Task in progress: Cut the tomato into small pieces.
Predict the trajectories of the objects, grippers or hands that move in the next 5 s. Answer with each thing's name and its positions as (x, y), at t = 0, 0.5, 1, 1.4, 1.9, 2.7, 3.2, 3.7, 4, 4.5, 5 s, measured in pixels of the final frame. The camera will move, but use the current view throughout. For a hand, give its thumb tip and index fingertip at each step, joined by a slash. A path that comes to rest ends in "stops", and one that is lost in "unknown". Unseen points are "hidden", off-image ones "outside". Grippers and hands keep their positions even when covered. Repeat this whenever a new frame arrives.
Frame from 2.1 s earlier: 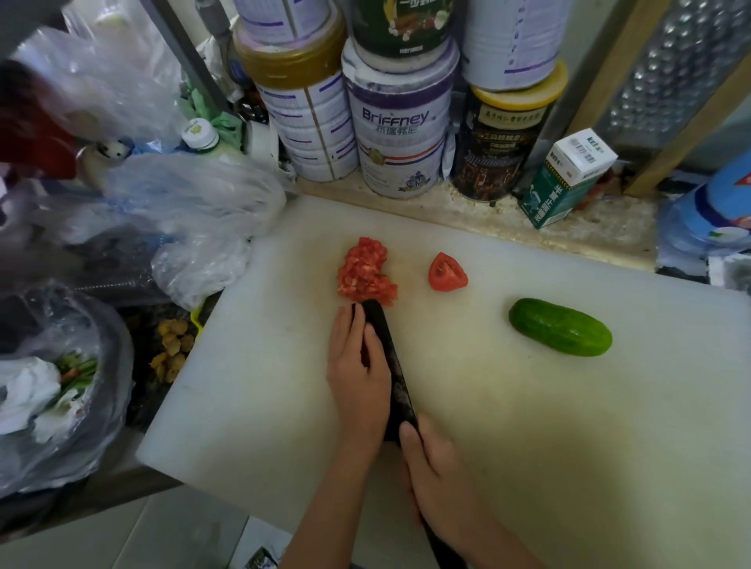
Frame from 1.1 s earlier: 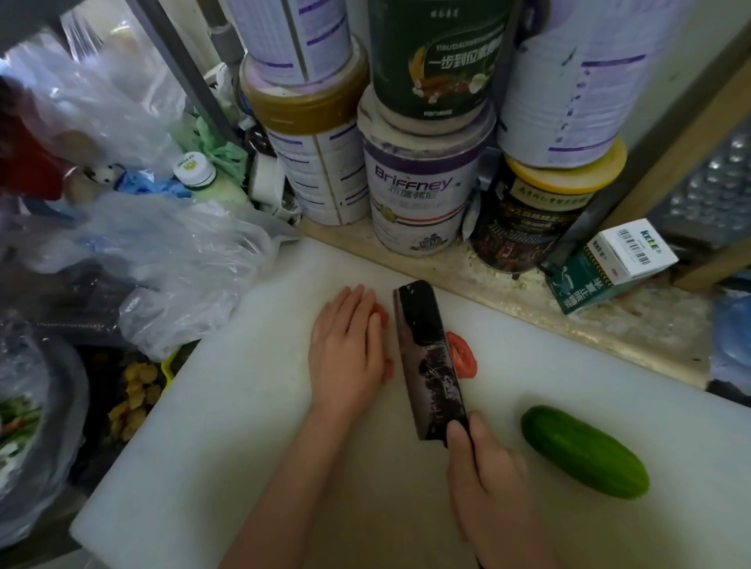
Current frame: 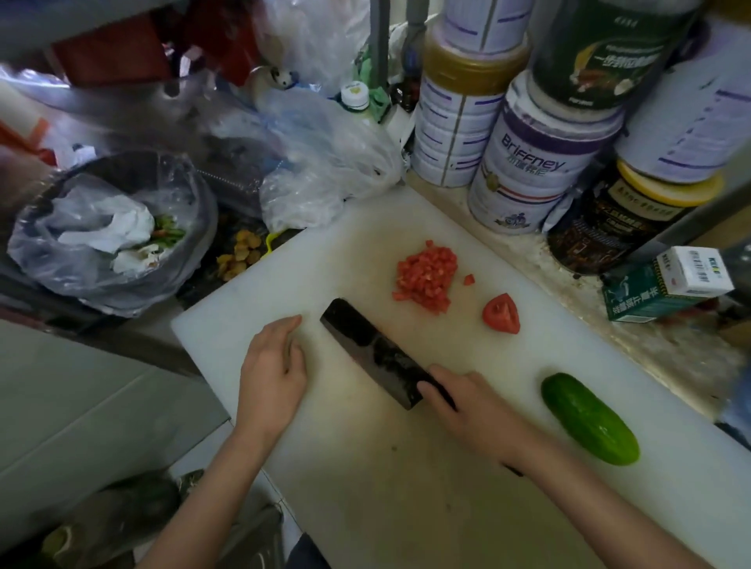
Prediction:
black cleaver knife: (383, 359) (385, 358) (423, 290) (457, 274) (471, 293) (575, 357) (580, 374) (524, 378) (451, 381) (421, 384) (414, 398)
tomato wedge: (501, 314) (501, 314) (501, 314) (501, 314) (501, 314) (505, 313) (500, 322) (431, 341) (394, 358) (390, 356) (389, 354)
left hand: (293, 345)/(297, 318) (298, 349)/(306, 328) (358, 302)/(368, 266) (389, 295)/(411, 274) (408, 271)/(414, 270) (514, 335)/(513, 287) (506, 340)/(503, 308) (439, 364)/(442, 325) (405, 378)/(404, 341) (399, 374)/(398, 338) (397, 369)/(399, 336)
right hand: (417, 384)/(424, 400) (422, 387)/(431, 402) (447, 322)/(452, 345) (469, 307)/(464, 318) (480, 333)/(476, 359) (584, 402)/(577, 424) (586, 423)/(588, 436) (537, 432)/(531, 454) (473, 437)/(463, 452) (421, 443)/(424, 448) (420, 441)/(422, 468)

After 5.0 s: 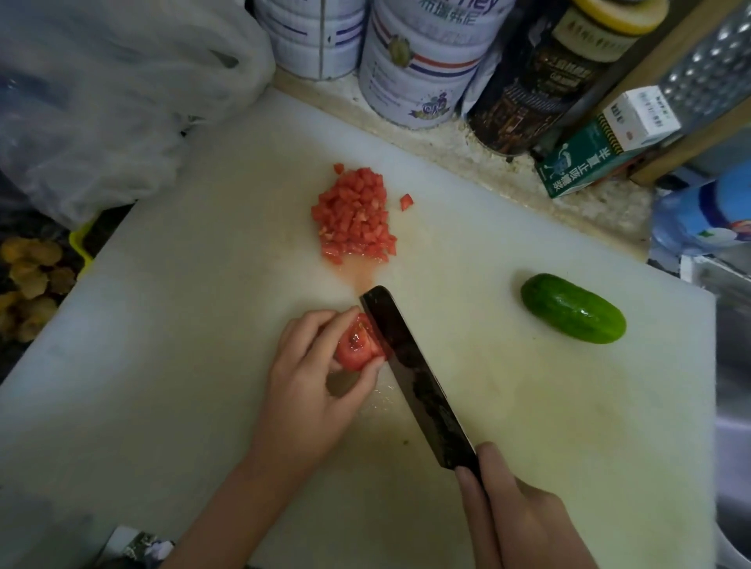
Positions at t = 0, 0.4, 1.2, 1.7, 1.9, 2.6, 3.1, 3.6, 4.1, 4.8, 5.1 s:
black cleaver knife: (421, 387) (391, 351) (390, 321) (410, 342) (407, 349) (378, 325) (364, 312) (359, 308) (389, 318) (395, 356) (372, 325)
left hand: (378, 356)/(357, 310) (378, 358)/(361, 311) (381, 372)/(359, 324) (372, 368)/(352, 313) (366, 369)/(354, 315) (361, 363)/(347, 314) (361, 362)/(344, 313) (361, 368)/(350, 326) (358, 371)/(342, 322) (357, 367)/(343, 320) (356, 364)/(342, 319)
right hand: (464, 446)/(467, 466) (420, 454)/(435, 434) (412, 379)/(420, 383) (445, 421)/(458, 436) (447, 420)/(454, 423) (404, 393)/(411, 393) (387, 370)/(393, 376) (390, 375)/(401, 377) (416, 391)/(427, 402) (428, 436)/(434, 437) (403, 396)/(411, 399)

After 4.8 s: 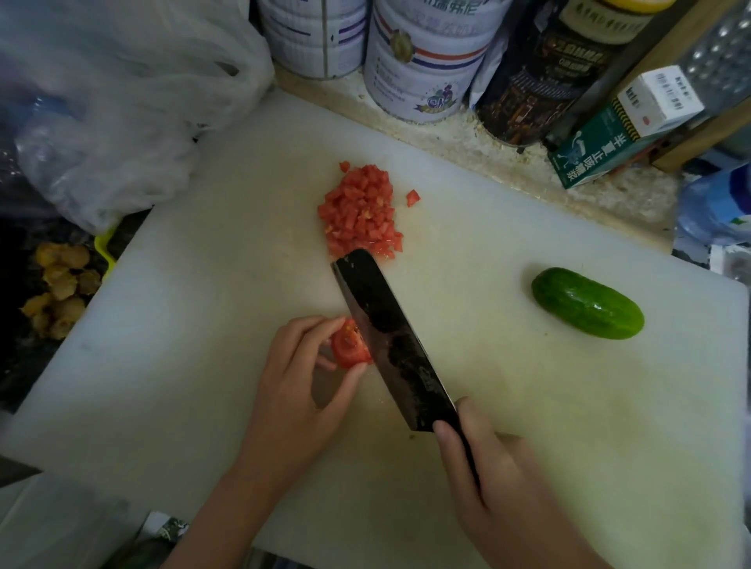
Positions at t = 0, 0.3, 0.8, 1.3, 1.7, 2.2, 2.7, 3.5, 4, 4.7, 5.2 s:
black cleaver knife: (398, 352) (375, 322) (365, 326) (344, 293) (375, 343) (385, 335) (380, 351) (367, 353) (359, 344) (364, 350) (358, 326)
left hand: (363, 363)/(349, 317) (361, 359)/(348, 316) (361, 362)/(350, 319) (364, 363)/(352, 328) (357, 372)/(347, 334) (343, 353)/(345, 325) (331, 343)/(338, 325) (333, 342)/(335, 329) (331, 340)/(329, 336) stops
right hand: (430, 431)/(436, 432) (405, 391)/(414, 394) (395, 401)/(408, 402) (381, 397)/(392, 367) (401, 406)/(412, 415) (416, 412)/(421, 432) (408, 429)/(417, 437) (401, 417)/(407, 435) (379, 416)/(394, 427) (382, 423)/(391, 426) (371, 392)/(378, 396)

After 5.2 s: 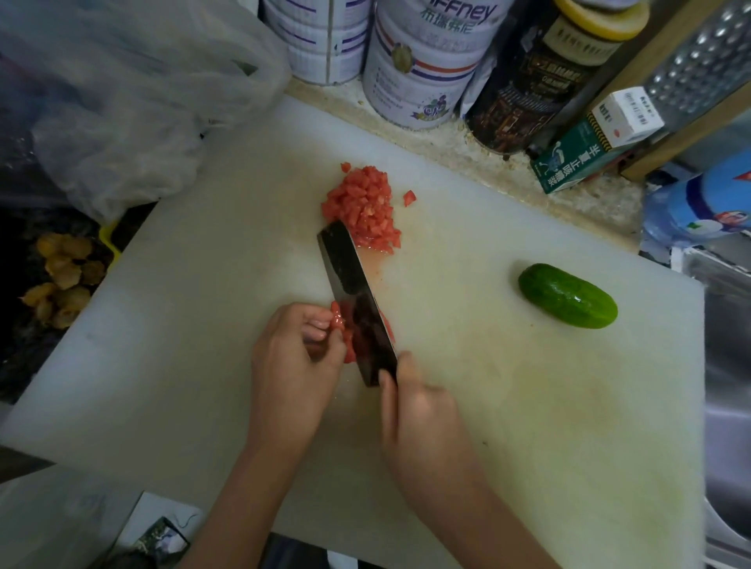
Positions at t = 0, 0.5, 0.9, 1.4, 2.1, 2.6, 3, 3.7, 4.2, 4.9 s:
black cleaver knife: (363, 314) (353, 287) (376, 323) (369, 319) (368, 317) (347, 312) (354, 328) (376, 295) (426, 325) (429, 321)
tomato wedge: (344, 332) (341, 332) (343, 333) (341, 337) (343, 335) (360, 332) (364, 329) (350, 333) (360, 328) (362, 327)
left hand: (332, 331)/(331, 322) (331, 334)/(328, 325) (330, 335)/(332, 326) (334, 336)/(333, 330) (333, 337)/(331, 332) (331, 339)/(330, 330) (331, 342)/(329, 333) (324, 340)/(327, 332) (356, 363)/(346, 340) (357, 355)/(351, 345)
right hand: (377, 375)/(382, 381) (372, 337)/(383, 351) (393, 393)/(407, 410) (385, 384)/(396, 410) (384, 377)/(395, 405) (356, 378)/(365, 377) (370, 384)/(376, 392) (394, 354)/(402, 367) (445, 389)/(455, 411) (458, 373)/(465, 382)

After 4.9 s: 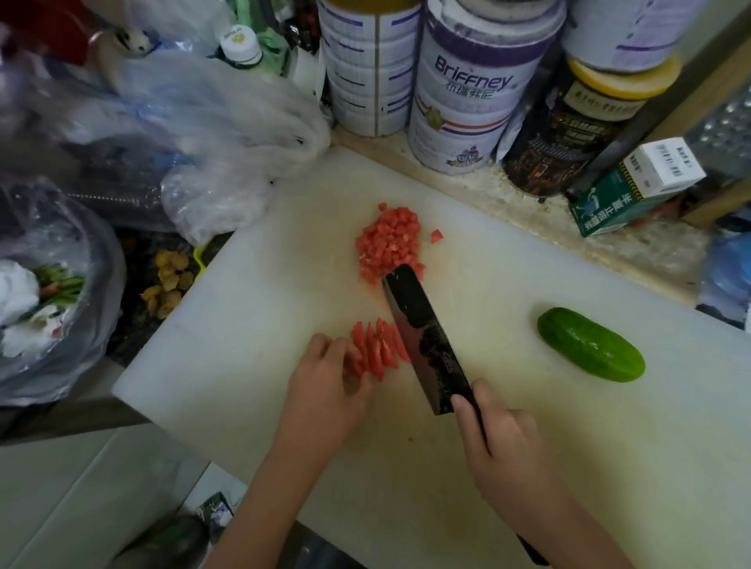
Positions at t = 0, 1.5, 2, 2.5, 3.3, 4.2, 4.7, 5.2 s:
black cleaver knife: (429, 350) (459, 343) (431, 353) (424, 349) (414, 348) (416, 291) (438, 307) (411, 341)
left hand: (368, 371)/(364, 361) (393, 359)/(371, 328) (383, 369)/(376, 326) (390, 364)/(353, 334) (355, 358)/(354, 321) (284, 195)/(334, 194) (346, 269)/(344, 250) (394, 386)/(358, 327)
right hand: (449, 400)/(455, 410) (486, 397)/(499, 412) (466, 404)/(470, 410) (450, 398)/(464, 407) (440, 398)/(451, 404) (452, 338)/(459, 358) (471, 364)/(484, 378) (441, 391)/(453, 407)

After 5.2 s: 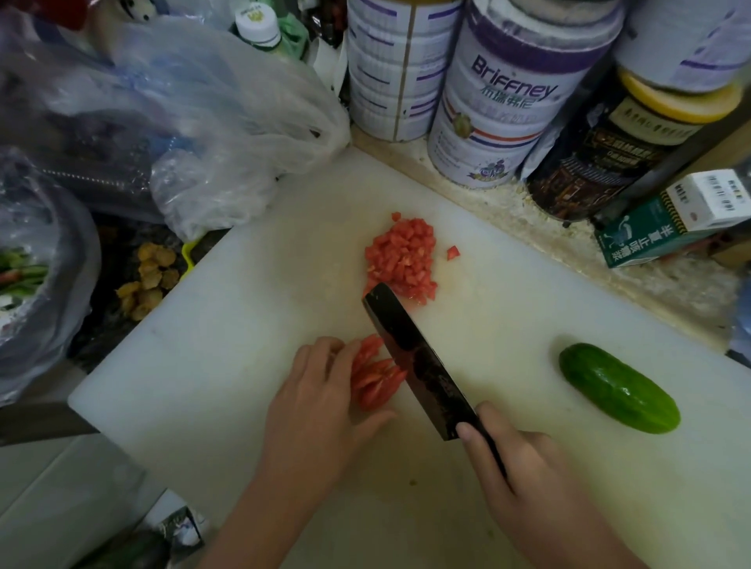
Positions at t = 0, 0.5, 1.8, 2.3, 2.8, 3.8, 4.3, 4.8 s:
black cleaver knife: (424, 371) (426, 376) (409, 394) (412, 391) (412, 391) (405, 378) (399, 339) (422, 363)
left hand: (396, 418)/(360, 347) (389, 398)/(370, 354) (381, 391)/(373, 356) (379, 377)/(379, 372) (387, 387)/(380, 372) (379, 384)/(383, 372) (380, 387)/(379, 373) (383, 389)/(380, 372)
right hand: (456, 434)/(469, 454) (456, 444)/(462, 456) (442, 449)/(454, 472) (446, 441)/(458, 464) (444, 442)/(456, 463) (430, 442)/(445, 456) (426, 395)/(433, 409) (451, 437)/(457, 442)

